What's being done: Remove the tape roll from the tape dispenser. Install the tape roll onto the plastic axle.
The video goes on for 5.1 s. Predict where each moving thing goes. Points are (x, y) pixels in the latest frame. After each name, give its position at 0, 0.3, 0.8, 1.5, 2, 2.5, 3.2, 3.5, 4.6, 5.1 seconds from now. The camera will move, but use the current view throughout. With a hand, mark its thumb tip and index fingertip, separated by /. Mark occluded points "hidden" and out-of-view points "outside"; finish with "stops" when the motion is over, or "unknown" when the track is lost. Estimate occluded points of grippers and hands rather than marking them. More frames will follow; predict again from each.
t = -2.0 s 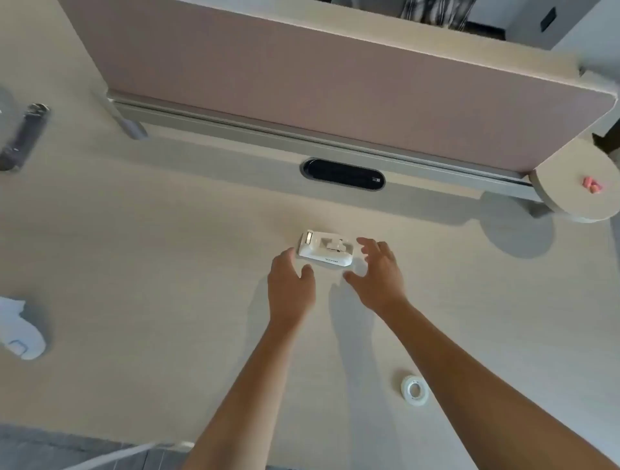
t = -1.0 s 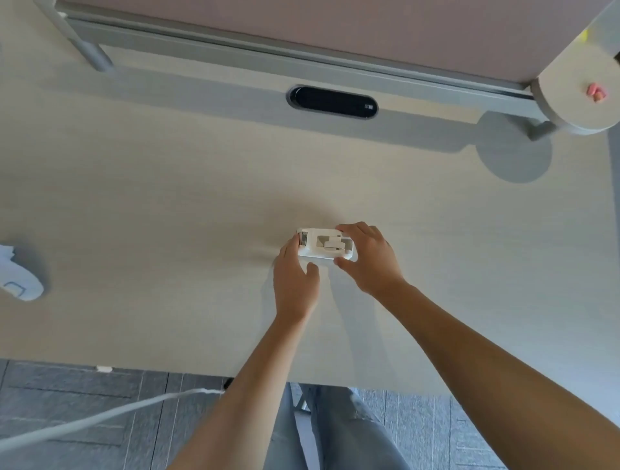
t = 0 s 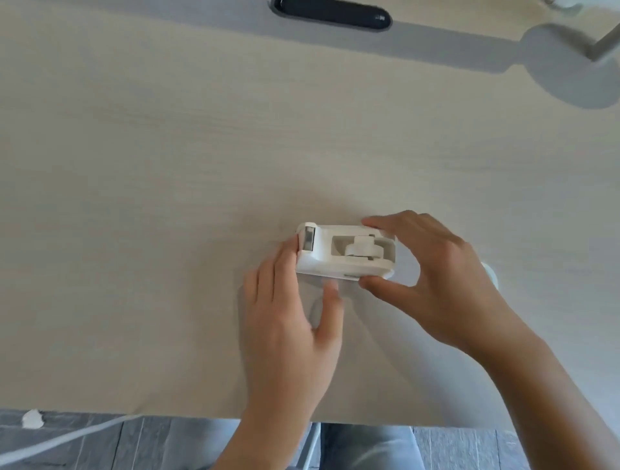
white tape dispenser: (345, 253) (343, 255) (347, 267) (345, 263) (344, 268) (344, 262) stops
thin, nearly empty tape roll: (363, 246) (362, 249) (362, 270) (364, 260) (399, 258) (433, 389) outside outside (494, 461) (470, 405)
small white plastic axle: (363, 247) (362, 250) (364, 253) (367, 258) (400, 250) (433, 383) outside outside outside (497, 432)
left hand: (328, 282)/(291, 241) (348, 314)/(328, 255) (341, 314)/(335, 262) (344, 314)/(331, 262) (347, 321)/(322, 266) (421, 388)/(432, 374) outside outside outside/(491, 461) (480, 422)/(476, 426)
right hand: (364, 276)/(366, 224) (365, 280)/(378, 228) (390, 267)/(384, 247) (380, 260)/(381, 258) (416, 254)/(412, 256) (456, 393)/(438, 382) outside outside outside (486, 454)/(501, 434)

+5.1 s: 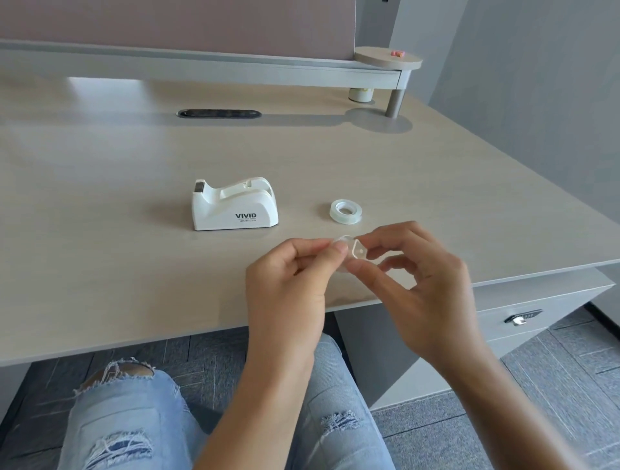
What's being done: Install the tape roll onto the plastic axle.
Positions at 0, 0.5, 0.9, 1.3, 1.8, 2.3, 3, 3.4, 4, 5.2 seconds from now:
thin, nearly empty tape roll: (342, 251) (370, 250) (364, 245) (364, 245) (364, 245) hidden hidden hidden hidden hidden
full clear tape roll: (346, 211) (346, 211) (351, 211) (350, 200) (354, 206) (345, 215) (333, 226) (333, 226) (333, 228) (337, 233)
small white plastic axle: (358, 250) (413, 218) (404, 220) (402, 220) (372, 209) (356, 218) (339, 231) stops
left hand: (341, 244)/(341, 250) (361, 236)/(369, 241) (331, 220)/(344, 205) (345, 199)/(344, 201) (341, 210)/(356, 208) (347, 231)/(350, 213) (344, 241)/(343, 220) (347, 241)/(341, 224) (342, 246)/(343, 226) (333, 246)/(335, 232)
right hand: (352, 262)/(360, 248) (412, 219)/(416, 215) (404, 221)/(405, 213) (404, 223)/(404, 214) (371, 225)/(375, 196) (372, 226)/(368, 210) (358, 234)/(349, 224) (361, 236)/(356, 227) (357, 240)/(350, 226) (357, 236)/(352, 225)

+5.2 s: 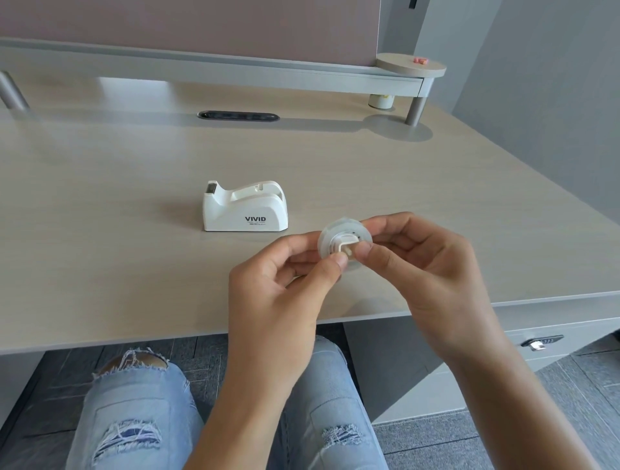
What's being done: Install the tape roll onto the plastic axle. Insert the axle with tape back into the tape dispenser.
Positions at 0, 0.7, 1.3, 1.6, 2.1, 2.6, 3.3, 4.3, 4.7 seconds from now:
full clear tape roll: (345, 243) (341, 248) (339, 249) (339, 249) (342, 240) (316, 229) (261, 206) (264, 179) (259, 182)
small white plastic axle: (345, 245) (341, 248) (340, 250) (340, 249) (344, 242) (307, 235) (259, 209) (263, 181) (257, 185)
left hand: (340, 257)/(342, 242) (337, 256)/(337, 244) (335, 257)/(334, 242) (333, 257)/(331, 243) (323, 245)/(336, 243) (297, 249)/(299, 240) (243, 216)/(232, 191) (228, 210)/(189, 185) (228, 210)/(200, 188)
right hand: (365, 247)/(361, 236) (358, 251)/(358, 238) (355, 252)/(355, 239) (353, 252)/(355, 240) (360, 242)/(360, 225) (317, 249)/(316, 231) (268, 214)/(270, 200) (264, 184)/(264, 174) (256, 189)/(256, 181)

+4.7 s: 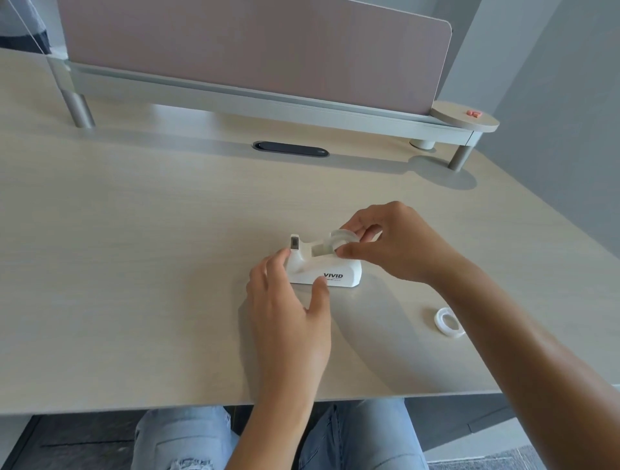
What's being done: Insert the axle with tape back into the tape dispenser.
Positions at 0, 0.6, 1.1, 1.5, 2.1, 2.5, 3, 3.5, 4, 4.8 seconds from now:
white tape dispenser: (324, 266) (324, 267) (324, 268) (324, 267) (324, 267) (326, 268) (326, 267) (343, 270) stops
left hand: (321, 275)/(293, 248) (323, 273)/(298, 245) (321, 276)/(293, 250) (317, 275)/(296, 253) (320, 275)/(298, 251) (316, 276)/(296, 252) (322, 275)/(295, 247) (331, 251)/(330, 241) (331, 241)/(337, 234) (335, 229)/(333, 235)
right hand: (341, 250)/(341, 241) (340, 243)/(331, 239) (341, 243)/(331, 240) (351, 244)/(344, 238) (338, 248)/(333, 243) (339, 248)/(334, 243) (334, 251)/(325, 236) (353, 249)/(352, 241) stops

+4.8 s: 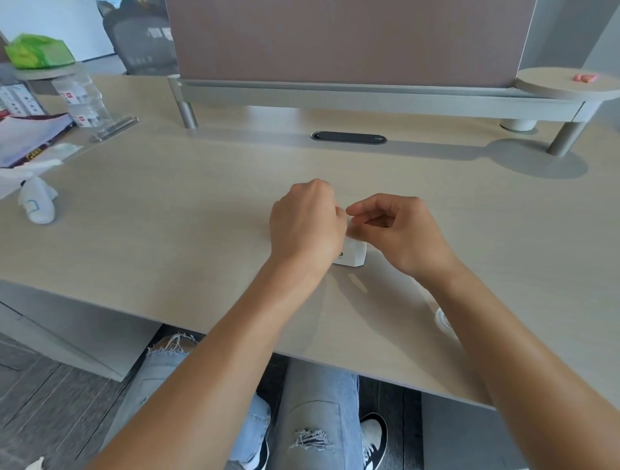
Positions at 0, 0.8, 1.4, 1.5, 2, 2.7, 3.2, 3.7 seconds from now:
white tape dispenser: (352, 251) (332, 249) (327, 245) (326, 246) (324, 247) (321, 246) stops
left hand: (329, 206)/(330, 213) (321, 209)/(325, 192) (279, 207)/(286, 197) (276, 209)/(280, 197) (264, 209)/(268, 200) (260, 228)/(268, 215) (260, 224)/(275, 219) (245, 229)/(258, 222)
right hand: (351, 229)/(350, 217) (328, 238)/(340, 206) (325, 243)/(342, 213) (324, 242)/(342, 212) (309, 207)/(325, 203) (304, 206)/(309, 215) (298, 211)/(312, 206) (300, 211)/(312, 205)

